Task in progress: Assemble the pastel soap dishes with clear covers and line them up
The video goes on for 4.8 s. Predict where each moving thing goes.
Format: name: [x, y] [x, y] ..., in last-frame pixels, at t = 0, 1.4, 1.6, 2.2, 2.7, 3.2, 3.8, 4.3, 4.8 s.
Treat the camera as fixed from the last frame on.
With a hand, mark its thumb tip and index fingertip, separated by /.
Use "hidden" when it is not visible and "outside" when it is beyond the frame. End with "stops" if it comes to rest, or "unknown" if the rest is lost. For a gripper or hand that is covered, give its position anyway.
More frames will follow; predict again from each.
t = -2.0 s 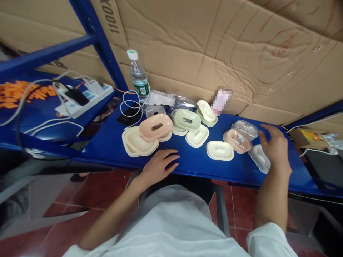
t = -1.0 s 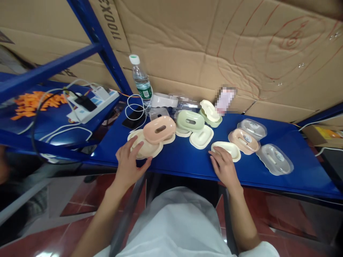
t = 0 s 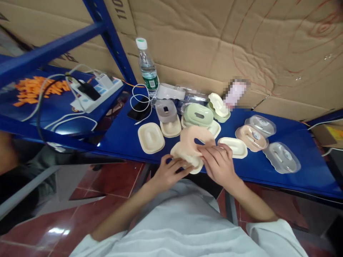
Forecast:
pink soap dish body: [197, 140] [198, 150] [201, 150] [197, 153] [196, 153] [196, 152] [200, 150] [307, 148] [289, 143]
clear soap dish cover: hidden [185, 91] [188, 94] [198, 149] [196, 149] [196, 148] [201, 147] [315, 147] [291, 141]
cream drip tray: [151, 138] [151, 138] [151, 138] [151, 138] [151, 138] [151, 138] [151, 138] [151, 136] [163, 150]
left hand: [183, 167]/[193, 166] [188, 87]/[189, 81] [188, 104]/[194, 91] [189, 160]/[199, 152] [189, 161]/[194, 156] [189, 162]/[194, 147] [189, 162]/[189, 141] [158, 156]/[160, 148] [166, 167]/[174, 164]
right hand: [203, 155]/[197, 147] [197, 165]/[197, 152] [200, 163]/[212, 147] [200, 164]/[204, 149] [200, 165]/[199, 151] [201, 165]/[200, 151] [203, 163]/[208, 147] [305, 149]/[324, 150] [297, 144]/[303, 146]

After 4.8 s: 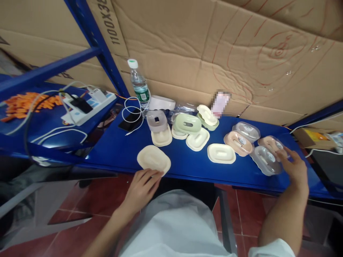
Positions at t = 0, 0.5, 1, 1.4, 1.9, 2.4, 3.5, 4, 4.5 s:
cream drip tray: [154, 160] [180, 164] [176, 162] hidden hidden hidden hidden hidden hidden
green soap dish body: [188, 124] [188, 124] [188, 132] [175, 162] [177, 161] [178, 160] [178, 163] [181, 160] [181, 161]
lavender soap dish body: hidden hidden [182, 123] [182, 123] [182, 123] [187, 132] stops
left hand: [156, 178]/[163, 174] [169, 174]/[175, 170] [166, 173]/[168, 161] [166, 173]/[171, 163] [169, 133]/[170, 123] [177, 130]/[180, 123] [170, 172]/[177, 160] [173, 169]/[180, 158] [173, 170]/[181, 159]
right hand: [279, 148]/[285, 149] [191, 160]/[186, 147] [195, 146]/[186, 140] [179, 177]/[174, 167] [182, 177]/[180, 164] [191, 170]/[193, 152] [182, 178]/[184, 158] [182, 175]/[187, 153] [182, 175]/[190, 155]

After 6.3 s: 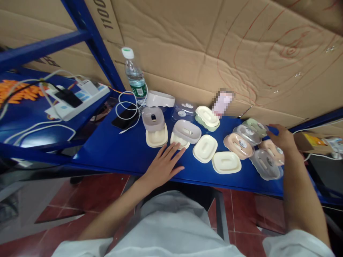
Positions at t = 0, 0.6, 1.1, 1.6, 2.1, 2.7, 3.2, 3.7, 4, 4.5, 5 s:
cream drip tray: [179, 141] [166, 157] [168, 162] hidden hidden hidden hidden hidden hidden hidden hidden
lavender soap dish body: [187, 131] [183, 134] [182, 146] [172, 157] [172, 156] [174, 159] [171, 157] [172, 161] [189, 158] [298, 157] [289, 153]
clear soap dish cover: [151, 113] [151, 113] [151, 113] [151, 113] [152, 114] [175, 156] [172, 154] [174, 158] [191, 155] [299, 154] [291, 151]
lavender soap dish body: [153, 119] [153, 119] [153, 119] [153, 119] [155, 119] [157, 127] stops
left hand: [183, 166]/[186, 150] [160, 173]/[157, 168] [160, 171]/[161, 152] [162, 172]/[167, 160] [153, 116]/[147, 106] [165, 168]/[170, 152] [163, 167]/[165, 152] [163, 171]/[165, 156] [161, 169]/[163, 151] [162, 164]/[165, 159] [205, 177]/[210, 162]
right hand: [266, 127]/[268, 126] [189, 160]/[183, 146] [190, 161]/[185, 155] [181, 172]/[175, 166] [180, 172]/[178, 161] [182, 170]/[192, 151] [181, 170]/[179, 154] [179, 172]/[178, 154] [198, 171]/[200, 154] [297, 156]/[304, 154] [299, 169]/[302, 159]

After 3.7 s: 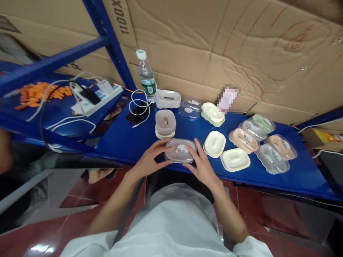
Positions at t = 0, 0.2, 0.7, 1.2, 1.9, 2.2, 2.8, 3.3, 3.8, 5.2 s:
lavender soap dish body: [180, 152] [196, 147] [298, 147] [290, 140] stops
clear soap dish cover: [181, 149] [198, 145] [300, 145] [291, 138] stops
cream drip tray: [214, 143] [214, 143] [214, 143] [214, 141] [188, 144] [193, 148] [193, 148] [193, 148] hidden hidden
lavender soap dish body: [166, 121] [166, 121] [166, 121] [166, 121] [165, 121] [184, 131] [188, 141] [194, 143] [190, 144] [185, 145]
cream drip tray: [165, 135] [165, 135] [165, 135] [165, 135] [165, 135] [165, 135] [165, 135] [165, 135] [169, 127] [161, 128]
left hand: [172, 160]/[173, 147] [170, 158]/[171, 142] [170, 154]/[172, 150] [210, 167]/[215, 153] [167, 135]/[167, 125] [173, 146]/[175, 140] [183, 154]/[182, 145] [188, 155]/[188, 146] [172, 141]/[172, 134] [178, 155]/[181, 148]
right hand: [185, 162]/[185, 145] [203, 161]/[205, 145] [303, 149]/[311, 147] [303, 160]/[306, 150] [195, 164]/[192, 151] [194, 162]/[205, 143] [197, 158]/[201, 140] [199, 156]/[200, 146] [198, 156]/[193, 146] [191, 112]/[193, 100]

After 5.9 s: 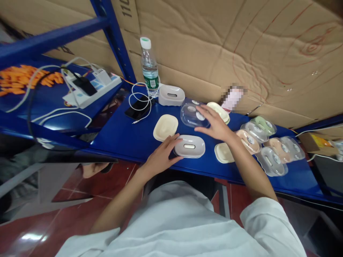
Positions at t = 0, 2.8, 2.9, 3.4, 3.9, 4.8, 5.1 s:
lavender soap dish body: [189, 146] [300, 163] stops
clear soap dish cover: [195, 116] [302, 161] stops
cream drip tray: [166, 127] [174, 136] [181, 134] [186, 132] [186, 132] [185, 135] [185, 135]
cream drip tray: [225, 153] [225, 153] [225, 153] [214, 144] [213, 144] [208, 148] [208, 148]
left hand: [181, 157]/[182, 140] [173, 146]/[168, 140] [177, 146]/[175, 138] [178, 146]/[180, 132] [176, 142]/[178, 134] [158, 132]/[169, 119] [148, 125]/[167, 114]

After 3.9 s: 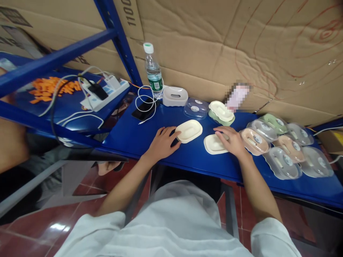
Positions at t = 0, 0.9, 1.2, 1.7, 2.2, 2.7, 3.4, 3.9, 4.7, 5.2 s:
cream drip tray: [189, 131] [187, 134] [187, 134] [187, 132] [189, 121] [197, 127] [177, 120] stops
cream drip tray: [217, 143] [211, 147] [211, 147] [205, 146] [199, 137] [203, 141] [204, 139] [199, 136] [197, 136] [203, 146]
clear soap dish cover: [195, 110] [195, 110] [195, 110] [195, 110] [195, 110] [195, 110] [195, 110] [195, 110] [199, 109] [201, 126]
clear soap dish cover: [198, 102] [198, 102] [198, 102] [198, 102] [198, 102] [198, 102] [198, 102] [198, 102] [203, 105] [205, 122]
left hand: [179, 141]/[181, 134] [159, 131]/[171, 118] [150, 124]/[169, 114] [185, 146]/[186, 137] [185, 131]/[189, 126] [194, 137]/[195, 132] [193, 139]/[194, 130] [193, 139]/[190, 133] [198, 111]/[202, 107] [196, 127]/[197, 123]
right hand: [215, 134]/[211, 131] [219, 130]/[209, 121] [230, 125]/[212, 121] [204, 139]/[202, 135] [199, 130]/[196, 129] [206, 136]/[201, 130] [218, 122]/[219, 114] [215, 125]/[214, 116] [195, 140]/[192, 135] [204, 130]/[206, 115]

